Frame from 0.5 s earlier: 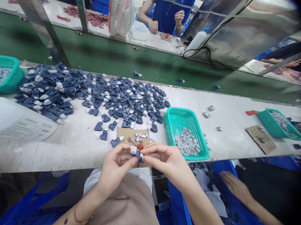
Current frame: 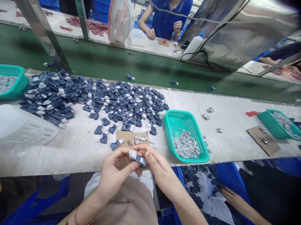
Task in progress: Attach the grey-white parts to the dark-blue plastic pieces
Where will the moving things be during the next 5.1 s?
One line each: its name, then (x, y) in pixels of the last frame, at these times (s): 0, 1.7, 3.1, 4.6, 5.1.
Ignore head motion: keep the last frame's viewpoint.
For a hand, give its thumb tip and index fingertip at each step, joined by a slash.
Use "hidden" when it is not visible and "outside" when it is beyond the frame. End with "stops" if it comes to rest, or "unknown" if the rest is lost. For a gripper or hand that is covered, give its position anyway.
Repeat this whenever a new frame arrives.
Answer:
dark-blue plastic piece with white tip: (138, 158) (56, 67) stops
dark-blue plastic piece with white tip: (175, 83) (175, 83) (159, 71) (130, 150) (134, 154)
left hand: (141, 162)/(137, 158) (110, 75)/(110, 70) (153, 78)/(151, 76) (131, 154)/(129, 150) (137, 156)/(133, 153)
right hand: (145, 149)/(133, 150) (192, 130)/(185, 130) (184, 127)/(180, 128) (145, 152)/(142, 155) (142, 156)/(140, 155)

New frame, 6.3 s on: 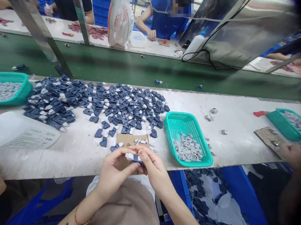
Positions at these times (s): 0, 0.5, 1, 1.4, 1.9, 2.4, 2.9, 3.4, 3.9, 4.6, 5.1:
dark-blue plastic piece with white tip: (135, 158) (136, 151) (118, 84) (117, 76) (101, 75) (101, 75) (101, 75) (101, 75) (101, 75) (101, 75) hidden
dark-blue plastic piece with white tip: (158, 82) (158, 82) (158, 82) (158, 82) (151, 72) (178, 59) (126, 150) (125, 158) (128, 158) (130, 159) (134, 160)
small grey-white part: hidden hidden hidden hidden hidden hidden (143, 157) (142, 157) (141, 156) (135, 159) (139, 163)
left hand: (139, 161)/(136, 155) (138, 149)/(147, 144) (123, 82)/(120, 80) (122, 72)/(120, 70) (147, 76)/(146, 75) (147, 80)/(148, 77) (127, 149)/(125, 148) (128, 160)/(126, 157) (129, 160)/(128, 157) (133, 160)/(132, 156) (136, 162)/(135, 158)
right hand: (138, 149)/(128, 148) (169, 143)/(157, 142) (190, 133)/(185, 136) (189, 133)/(187, 137) (189, 133)/(187, 137) (188, 131)/(184, 132) (145, 156)/(142, 158) (144, 155)/(143, 161) (145, 155)/(142, 161) (136, 161)/(135, 159) (146, 149)/(137, 150)

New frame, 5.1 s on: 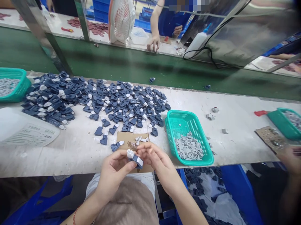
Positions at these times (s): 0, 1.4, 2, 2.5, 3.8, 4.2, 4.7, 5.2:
dark-blue plastic piece with white tip: (135, 158) (119, 72) (83, 67) stops
dark-blue plastic piece with white tip: (152, 79) (152, 79) (152, 62) (160, 48) (130, 158) (129, 157) (129, 136) hidden
left hand: (137, 160)/(136, 156) (119, 74)/(118, 73) (134, 76)/(133, 73) (134, 70)/(133, 70) (129, 157)/(130, 152) (128, 155)/(128, 150) (132, 131)/(133, 126) (149, 101)/(150, 100)
right hand: (147, 147)/(137, 149) (196, 131)/(193, 136) (182, 124)/(177, 126) (186, 123)/(181, 122) (151, 151)/(147, 150) (184, 137)/(178, 133) (184, 138)/(181, 140) (184, 135)/(184, 138)

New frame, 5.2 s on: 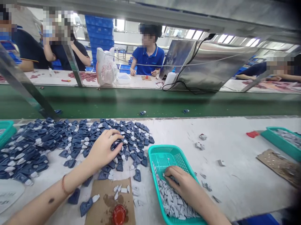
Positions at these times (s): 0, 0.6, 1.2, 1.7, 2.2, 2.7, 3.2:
dark-blue plastic piece with white tip: (142, 112) (138, 112) (107, 158) (93, 220) (94, 222) (97, 220) (104, 224)
small grey-white part: hidden hidden (165, 177) (120, 215) (110, 216) (112, 215) outside
left hand: (120, 142)/(123, 139) (142, 112)/(140, 110) (108, 161)/(107, 151) (91, 224)/(93, 215) outside/(91, 219) outside/(93, 221) outside/(94, 224)
right hand: (167, 175)/(167, 180) (173, 175)/(167, 178) (167, 176)/(164, 175) (124, 215)/(121, 216) (113, 215)/(111, 224) (114, 214)/(110, 223) outside

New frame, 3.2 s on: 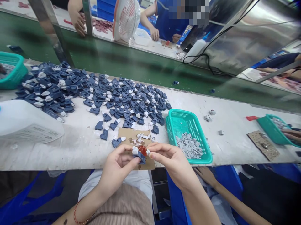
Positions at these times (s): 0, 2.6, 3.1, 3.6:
dark-blue plastic piece with white tip: (139, 154) (113, 71) stops
dark-blue plastic piece with white tip: (175, 83) (164, 89) hidden hidden
white bottle with blue nozzle: (27, 122) (27, 122) (27, 122) (61, 168)
left hand: (141, 157)/(134, 152) (168, 92)/(168, 89) (45, 132)/outside (78, 166)/(64, 146)

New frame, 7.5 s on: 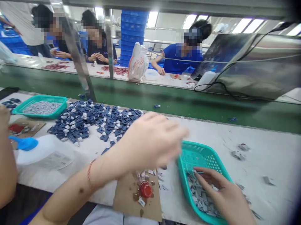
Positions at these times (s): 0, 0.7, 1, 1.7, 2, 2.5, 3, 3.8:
dark-blue plastic piece with white tip: (157, 106) (155, 101) (151, 93) (117, 181) (122, 189) (124, 195) (124, 200) (138, 205)
small grey-white part: hidden (199, 179) (164, 184) (144, 189) (148, 188) (138, 196) (138, 204) hidden
left hand: (177, 140)/(180, 142) (156, 103)/(154, 102) (154, 98)/(151, 91) (121, 184)/(121, 175) (130, 192)/(131, 184) (136, 199)/(134, 188) (136, 202)/(134, 195) (139, 205)/(150, 201)

